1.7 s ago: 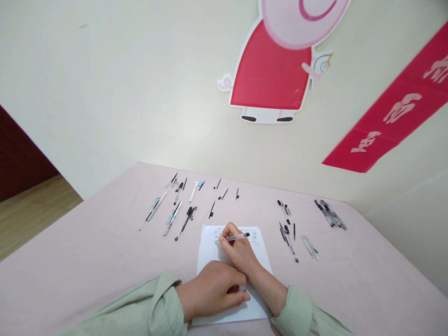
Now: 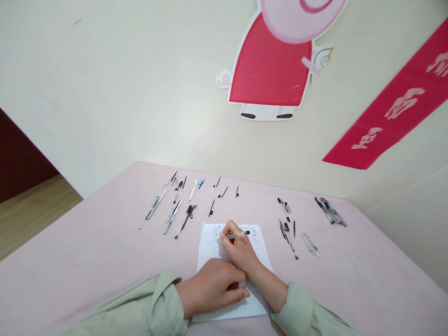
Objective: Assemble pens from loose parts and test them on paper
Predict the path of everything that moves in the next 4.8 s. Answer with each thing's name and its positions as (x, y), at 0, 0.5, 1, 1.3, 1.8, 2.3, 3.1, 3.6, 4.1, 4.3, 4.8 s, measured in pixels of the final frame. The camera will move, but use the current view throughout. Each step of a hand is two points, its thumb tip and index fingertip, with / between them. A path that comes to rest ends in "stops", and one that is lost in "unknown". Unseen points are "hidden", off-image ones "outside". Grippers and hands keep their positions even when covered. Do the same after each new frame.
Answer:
clear pen with black end: (234, 235) (250, 224) (250, 222) (253, 220) (248, 222) (247, 224) (246, 226) (239, 227) (239, 226) (240, 226) (228, 220)
clear pen cap: hidden hidden hidden hidden (218, 222) (221, 228) (228, 234) (220, 237) (220, 236) (220, 236) (208, 222)
left hand: (246, 295)/(237, 296) (237, 255)/(237, 265) (219, 229)/(225, 225) (221, 225)/(227, 225) (220, 226)/(220, 220) (226, 229)/(227, 227) (231, 236)/(230, 248) (231, 234)/(228, 246) (230, 234)/(228, 245) (230, 233)/(228, 244) (219, 217)/(219, 230)
right hand: (224, 236)/(226, 239) (236, 219)/(235, 223) (242, 217)/(239, 220) (245, 215)/(242, 217) (249, 214)/(247, 223) (246, 215)/(245, 225) (247, 213)/(241, 226) (241, 215)/(236, 226) (246, 213)/(238, 224) (246, 213)/(238, 224) (240, 216)/(236, 220)

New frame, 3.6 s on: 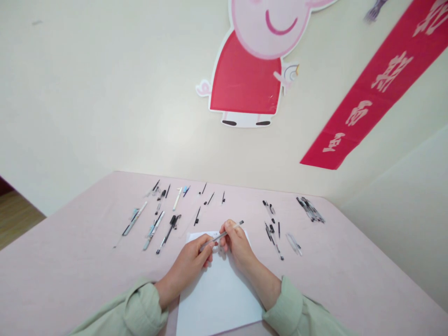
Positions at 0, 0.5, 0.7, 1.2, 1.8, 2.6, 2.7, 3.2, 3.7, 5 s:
clear pen with black end: (224, 234) (224, 234) (224, 233) (212, 228) (239, 229) (291, 219) (296, 218) (317, 215) (310, 211) (310, 211)
clear pen cap: (205, 246) (205, 246) (205, 245) (192, 232) (221, 224) hidden hidden hidden hidden hidden
clear pen barrel with black grip: (266, 207) (266, 207) (266, 207) (266, 207) (266, 207) (266, 207) (266, 207) (266, 207) (267, 206) (223, 222)
clear pen cap with black tip: (272, 209) (272, 209) (272, 209) (272, 209) (272, 209) (272, 209) (272, 209) (272, 209) (272, 206) (228, 219)
left hand: (216, 243)/(213, 255) (215, 243)/(214, 254) (215, 242)/(214, 253) (203, 226)/(204, 240) (203, 229)/(208, 242) (212, 236)/(212, 247) (212, 236)/(212, 248) (213, 237)/(213, 249) (214, 237)/(214, 251) (215, 246)/(216, 257)
right hand: (226, 222)/(221, 234) (230, 219)/(224, 231) (231, 219)/(224, 231) (225, 223)/(221, 227) (256, 237)/(249, 238) (318, 232)/(315, 232) (316, 230)/(312, 230) (312, 224)/(309, 219) (271, 209)/(273, 208) (237, 226)/(233, 216)

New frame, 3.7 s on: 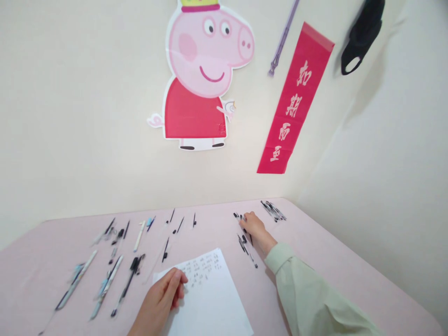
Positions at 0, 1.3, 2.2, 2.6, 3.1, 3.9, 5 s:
clear pen barrel with black grip: (238, 218) (196, 249) (194, 252) stops
clear pen cap with black tip: (242, 217) (199, 244) stops
clear pen cap with black clip: (242, 245) hidden (231, 262) (235, 258) hidden hidden (235, 251)
left hand: (182, 271)/(186, 286) (187, 280)/(189, 292) (190, 290)/(194, 295) (191, 290)/(195, 294) (190, 290)/(194, 298) (189, 292)/(194, 299) (175, 266)/(179, 278)
right hand: (242, 221)/(244, 219) (210, 248)/(205, 239) (234, 260)/(235, 263) (241, 261)/(242, 262) (231, 249)/(230, 250) (214, 254)/(212, 255) (199, 246)/(194, 247)

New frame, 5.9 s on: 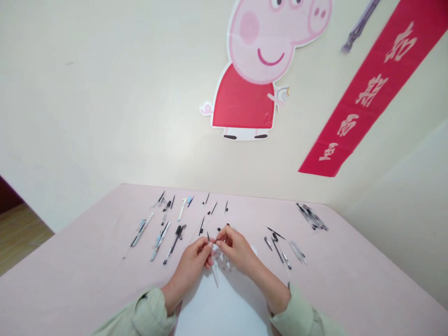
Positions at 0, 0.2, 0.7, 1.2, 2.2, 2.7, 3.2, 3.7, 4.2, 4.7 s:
clear pen barrel with black grip: (225, 234) (225, 234) (225, 234) (225, 234) (225, 234) (225, 235) (234, 246) (246, 261) (247, 260) (230, 255)
thin pen refill: (212, 257) (212, 261) (211, 248) (219, 245) (222, 248) (218, 247) (212, 241) (211, 242) (212, 242) (217, 246)
left hand: (215, 242)/(213, 252) (217, 244)/(215, 253) (213, 240)/(209, 248) (207, 241)/(206, 240) (215, 244)/(217, 243) (215, 241)/(215, 244) (208, 237)/(208, 238) (207, 237)/(207, 238) (208, 237)/(208, 239) (219, 245)/(220, 245)
right hand: (220, 242)/(219, 241) (217, 246)/(216, 245) (211, 257)/(215, 255) (238, 254)/(238, 260) (231, 254)/(231, 261) (238, 244)/(234, 244) (248, 251)/(244, 251) (257, 270)/(249, 268) (256, 269)/(249, 267) (239, 265)/(232, 263)

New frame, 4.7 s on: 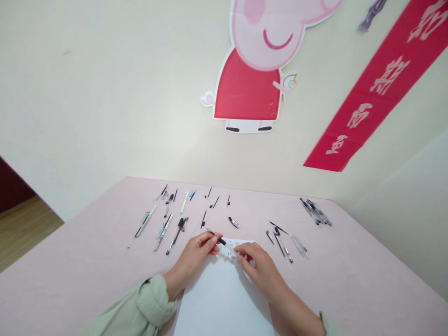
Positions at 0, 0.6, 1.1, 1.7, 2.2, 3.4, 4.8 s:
clear pen barrel with black grip: (232, 247) (230, 245) (230, 242) (229, 242) (229, 241) (243, 246) (236, 256)
left hand: (220, 238)/(222, 238) (217, 235)/(217, 234) (218, 236)/(217, 236) (217, 235)/(215, 238) (217, 235)/(214, 237) (227, 253)/(225, 252) (247, 309)/(236, 332)
right hand: (241, 258)/(234, 255) (238, 253)/(232, 252) (240, 246)/(241, 253) (240, 245)/(238, 251) (238, 247)/(240, 251) (244, 243)/(241, 245) (221, 258)/(222, 259)

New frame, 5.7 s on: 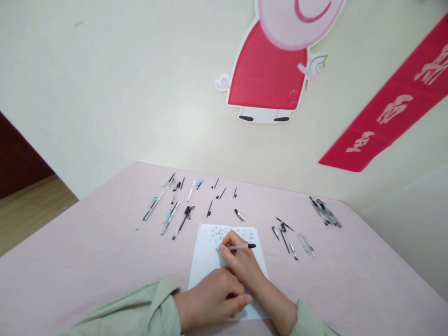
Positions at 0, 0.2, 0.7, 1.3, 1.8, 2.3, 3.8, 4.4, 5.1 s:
clear pen barrel with black grip: (238, 246) (238, 246) (238, 246) (238, 245) (239, 246) (244, 243) (256, 228) (251, 228) (239, 238)
clear pen cap with black tip: (240, 215) (240, 215) (240, 215) (240, 215) (240, 215) (240, 215) (240, 215) (239, 214) (222, 230)
left hand: (252, 300)/(232, 320) (250, 300)/(232, 317) (251, 300)/(230, 314) (248, 300)/(230, 312) (248, 300)/(230, 312) (250, 300)/(230, 313) (251, 300)/(231, 313) (235, 253)/(231, 256) (220, 234)/(225, 234)
right hand: (223, 247)/(225, 251) (224, 247)/(225, 250) (225, 247)/(226, 250) (225, 246)/(227, 249) (225, 245)/(226, 249) (229, 243)/(231, 248) (251, 222)/(248, 214) (245, 220)/(241, 216) (239, 227)/(234, 220)

